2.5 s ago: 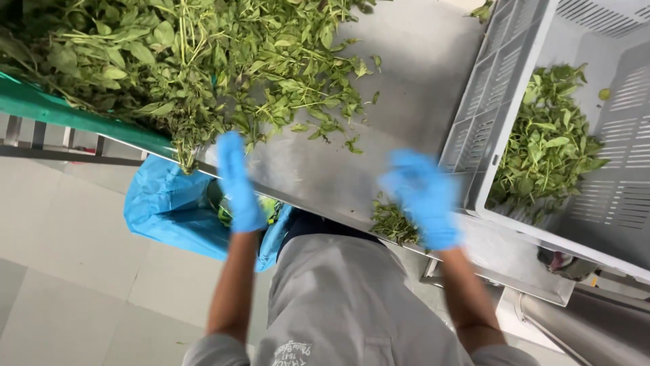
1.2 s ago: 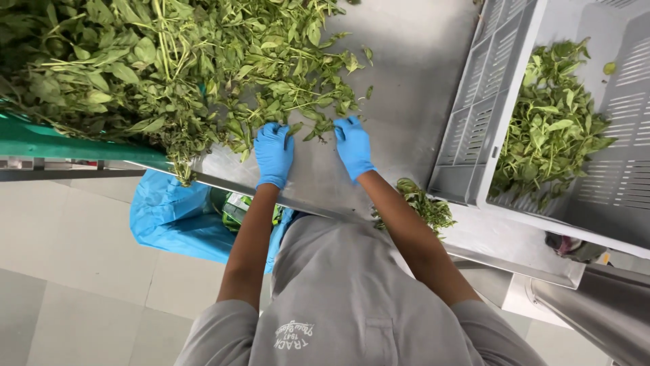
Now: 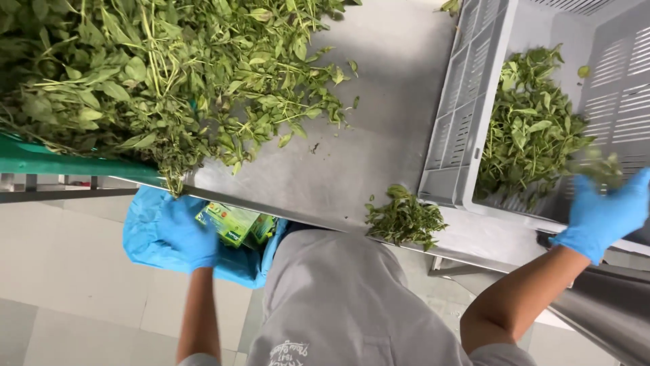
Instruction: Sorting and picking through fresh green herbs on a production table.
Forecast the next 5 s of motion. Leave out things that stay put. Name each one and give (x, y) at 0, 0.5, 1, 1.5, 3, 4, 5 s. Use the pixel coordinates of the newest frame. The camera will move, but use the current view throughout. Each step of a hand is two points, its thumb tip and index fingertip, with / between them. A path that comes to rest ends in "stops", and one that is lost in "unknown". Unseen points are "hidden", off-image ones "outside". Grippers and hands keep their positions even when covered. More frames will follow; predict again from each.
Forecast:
green herb sprig: hidden hidden hidden hidden (332, 97) (343, 92) (367, 159)
left hand: (203, 210)/(180, 198) (294, 138)/(288, 133) (342, 167)/(345, 158) (385, 165)/(385, 150) (325, 143)/(324, 139) (329, 141)/(334, 134) (371, 176)/(369, 148)
right hand: (592, 178)/(637, 170) (350, 173)/(353, 162) (367, 114)/(372, 94) (394, 154)/(391, 142) (482, 135)/(482, 126) (356, 125)/(359, 105) (378, 178)/(379, 164)

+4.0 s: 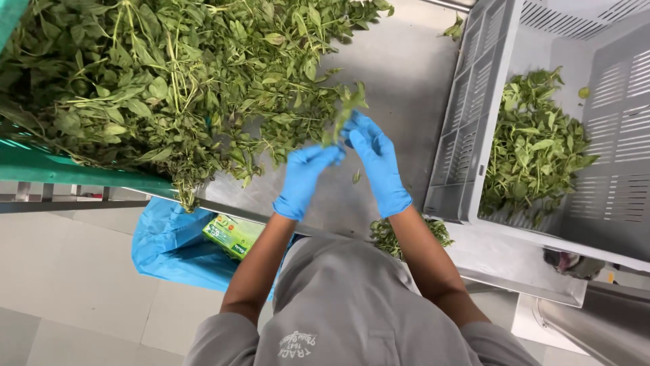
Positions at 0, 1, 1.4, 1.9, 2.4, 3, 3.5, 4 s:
green herb sprig: (345, 110) (368, 172) (366, 243) (433, 191) (577, 179) hidden hidden hidden
left hand: (331, 154)/(336, 147) (369, 183)/(366, 156) (363, 256)/(362, 249) (294, 175)/(299, 173) (337, 181)/(335, 182) (339, 184)/(331, 175) (313, 114)/(315, 105) (318, 109)/(325, 100)
right hand: (356, 138)/(359, 120) (377, 187)/(378, 174) (377, 266)/(374, 262) (440, 200)/(447, 187) (592, 194)/(623, 203) (365, 165)/(387, 143) (389, 196)/(392, 183) (366, 162)/(371, 145)

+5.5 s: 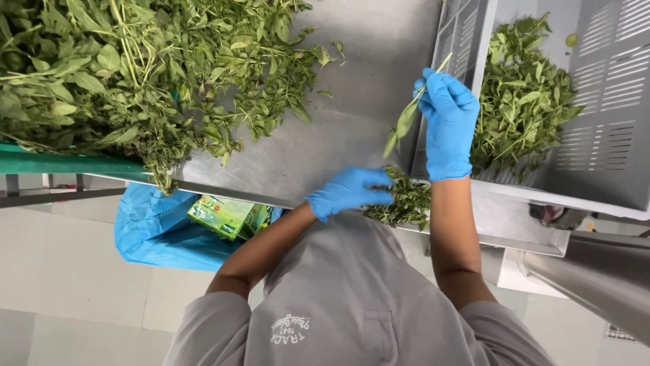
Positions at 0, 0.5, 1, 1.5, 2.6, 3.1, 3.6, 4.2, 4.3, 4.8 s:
long-stemmed herb sprig: (408, 114) (521, 115) (427, 140) (443, 128) (551, 119) hidden hidden hidden hidden hidden
branched herb sprig: hidden hidden hidden hidden hidden hidden (258, 90) (343, 105) (353, 107) (363, 131)
left hand: (387, 194)/(388, 181) (322, 136)/(319, 127) (376, 131)/(394, 126) (377, 159)/(376, 149) (384, 211)/(387, 188) (290, 99)/(279, 95) (254, 72)/(253, 69) (329, 137)/(326, 121) (320, 139)/(315, 122) (347, 153)/(344, 125)
right hand: (434, 80)/(429, 73) (570, 96)/(567, 83) (476, 108)/(469, 92) (495, 106)/(496, 93) (601, 120)/(578, 130) (482, 98)/(511, 80) (344, 139)/(351, 120) (353, 119)/(350, 113) (356, 123)/(355, 115) (373, 129)/(368, 130)

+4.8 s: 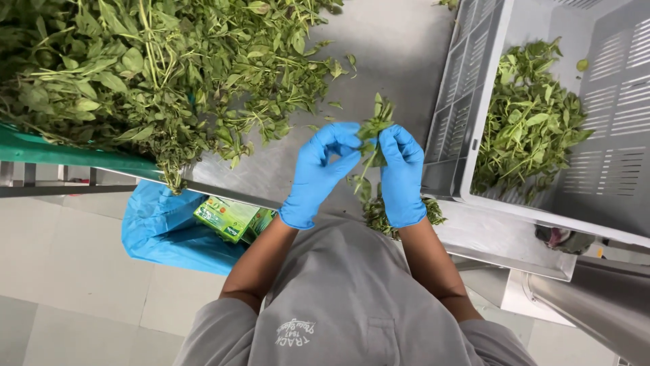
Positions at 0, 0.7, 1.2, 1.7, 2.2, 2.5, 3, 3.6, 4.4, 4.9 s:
branched herb sprig: (374, 137) (404, 161) (451, 130) (590, 117) hidden hidden hidden hidden hidden hidden
bushy herb sprig: hidden hidden hidden hidden hidden hidden (307, 75) (339, 114) (360, 141) (361, 142)
left hand: (357, 158)/(355, 130) (339, 132)/(344, 126) (392, 188)/(384, 174) (359, 157)/(356, 142) (314, 92)/(304, 81) (309, 75)/(305, 73) (305, 92)/(303, 85) (315, 112)/(319, 92) (344, 147)/(345, 136) (350, 168)/(346, 168)
right hand: (383, 136)/(378, 136) (417, 149)/(407, 145) (467, 129)/(471, 119) (575, 122)/(574, 125) (497, 122)/(516, 110) (384, 152)/(395, 136) (364, 166)/(371, 150) (340, 139)/(369, 96) (384, 141)/(378, 125) (393, 138)/(383, 126)

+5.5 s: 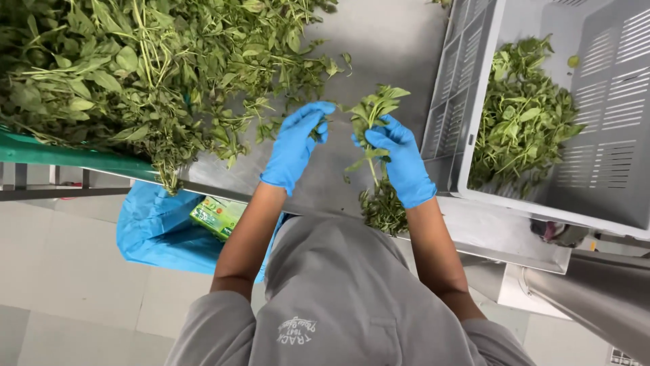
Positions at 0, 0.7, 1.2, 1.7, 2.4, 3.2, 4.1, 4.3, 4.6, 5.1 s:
bushy herb sprig: (373, 120) (371, 132) (438, 97) (415, 108) hidden hidden hidden hidden hidden hidden
left hand: (319, 114)/(329, 107) (365, 144)/(361, 134) (336, 165)/(338, 163) (394, 200)/(396, 183) (332, 128)/(327, 106) (258, 132)/(250, 128) (283, 134)/(273, 124) (292, 140)/(291, 137) (335, 150)/(338, 138) (253, 122)/(249, 121)
right hand: (372, 133)/(369, 121) (378, 148)/(382, 136) (433, 112)/(431, 104) (426, 121)/(424, 109) (443, 139)/(478, 115) (357, 191)/(353, 171) (477, 136)/(529, 102) (408, 151)/(432, 116) (408, 140)/(408, 130) (396, 124)/(408, 105)

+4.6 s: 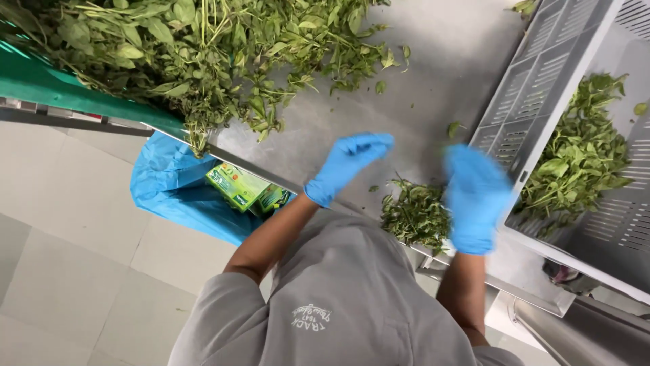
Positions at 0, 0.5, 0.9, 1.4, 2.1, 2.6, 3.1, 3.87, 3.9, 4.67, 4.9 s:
small cluster of herb leaves: hidden hidden (324, 109) (322, 117) (322, 117) (322, 117) (324, 112) (393, 146) (394, 148) (622, 194) hidden
left hand: (379, 151)/(385, 140) (295, 100)/(292, 97) (316, 124)/(319, 119) (291, 90)/(288, 84) (326, 147)/(326, 143) (333, 151)/(331, 140) (321, 134)/(316, 130) (350, 138)/(349, 119) (357, 144)/(360, 122) (335, 130)/(333, 125) (396, 187)/(398, 170)
right hand: (463, 162)/(467, 152) (451, 140)/(470, 124) (394, 137)/(406, 123) (383, 151)/(392, 135) (441, 141)/(445, 130) (437, 212)/(452, 182) (334, 143)/(338, 126) (399, 173)/(395, 165) (400, 174)/(395, 168) (583, 224)/(600, 215) (551, 184)/(585, 175)

